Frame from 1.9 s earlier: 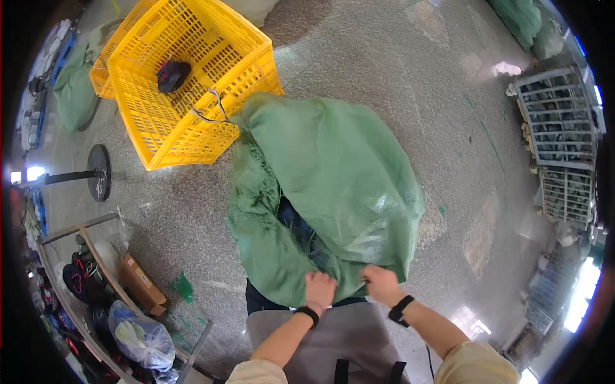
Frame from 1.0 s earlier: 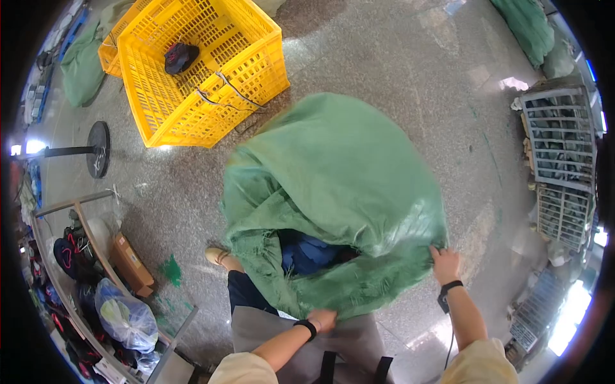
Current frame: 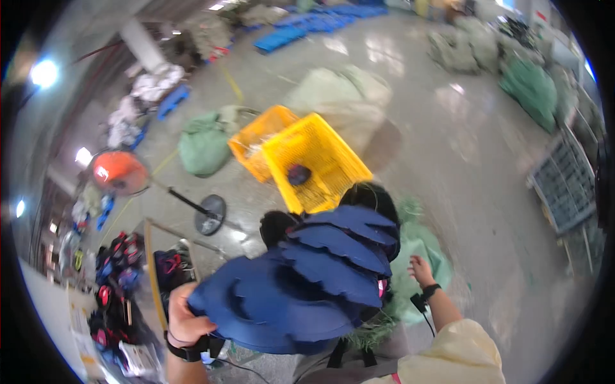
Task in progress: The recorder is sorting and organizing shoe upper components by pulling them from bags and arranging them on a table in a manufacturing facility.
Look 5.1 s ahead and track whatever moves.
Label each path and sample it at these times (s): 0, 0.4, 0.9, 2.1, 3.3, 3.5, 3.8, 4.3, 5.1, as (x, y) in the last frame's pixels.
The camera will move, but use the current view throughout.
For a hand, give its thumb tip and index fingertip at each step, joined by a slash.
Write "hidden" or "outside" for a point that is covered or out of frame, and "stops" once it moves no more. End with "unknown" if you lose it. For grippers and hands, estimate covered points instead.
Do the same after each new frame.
large bundle of blue shoe uppers: (303, 278) (209, 296) (101, 301) (139, 326) (121, 314) (128, 308) (133, 311) (130, 315) (137, 320)
left hand: (221, 317)/(218, 298) (150, 352)/(143, 347) (72, 324)/(68, 323) (152, 331)/(141, 329) (107, 308)/(101, 307) (123, 312)/(116, 306) (129, 301)/(126, 295) (124, 326)/(125, 335) (131, 327)/(134, 329)
right hand: (409, 264)/(409, 255) (234, 290)/(226, 287) (139, 317)/(135, 312) (151, 306)/(131, 290) (119, 306)/(117, 308) (120, 300)/(119, 300) (118, 290)/(117, 290) (115, 294)/(114, 292) (119, 317)/(121, 316)

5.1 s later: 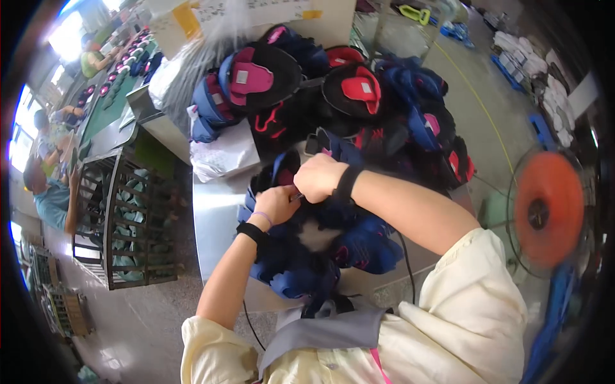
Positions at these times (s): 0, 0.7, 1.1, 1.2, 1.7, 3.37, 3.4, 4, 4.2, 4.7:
large bundle of blue shoe uppers: (312, 230) (312, 231) (312, 233) (312, 232) (307, 222) (277, 213) (275, 214) (264, 199) (267, 202) (272, 216)
small strung bunch of blue shoe uppers: hidden hidden hidden hidden hidden (380, 230) (379, 233) (345, 234) (312, 237) (294, 260)
left hand: (294, 199)/(291, 199) (290, 188)/(288, 189) (290, 184)/(292, 186) (291, 181)/(294, 184) (312, 166)/(313, 163) (275, 283)/(262, 271) (270, 282)/(257, 269) (250, 269)/(216, 229) (250, 271)/(218, 230) (242, 274)/(218, 226)
right hand: (316, 189)/(318, 186) (308, 198)/(314, 188) (293, 200)/(303, 193) (297, 198)/(306, 192) (332, 172)/(329, 175) (337, 251)/(339, 252) (334, 255)/(336, 255) (307, 192)/(304, 178) (281, 184)/(291, 168) (264, 211)/(281, 215)

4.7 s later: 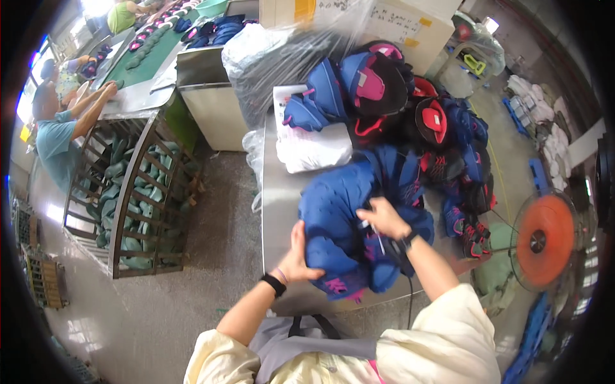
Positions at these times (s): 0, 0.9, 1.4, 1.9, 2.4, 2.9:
large bundle of blue shoe uppers: (346, 219) (183, 119) (206, 30) (228, 41) (217, 38) (217, 38)
small strung bunch of blue shoe uppers: (386, 261) (140, 172) (196, 44) (222, 39) (180, 29) (56, 198)
left hand: (324, 275)/(302, 223) (120, 185)/(111, 130) (156, 29)/(160, 12) (210, 30)/(210, 26) (178, 38)/(184, 31) (70, 236)/(64, 221)
right hand: (362, 214)/(376, 219) (143, 105)/(153, 107) outside (235, 2)/(239, 2) outside (52, 173)/(54, 177)

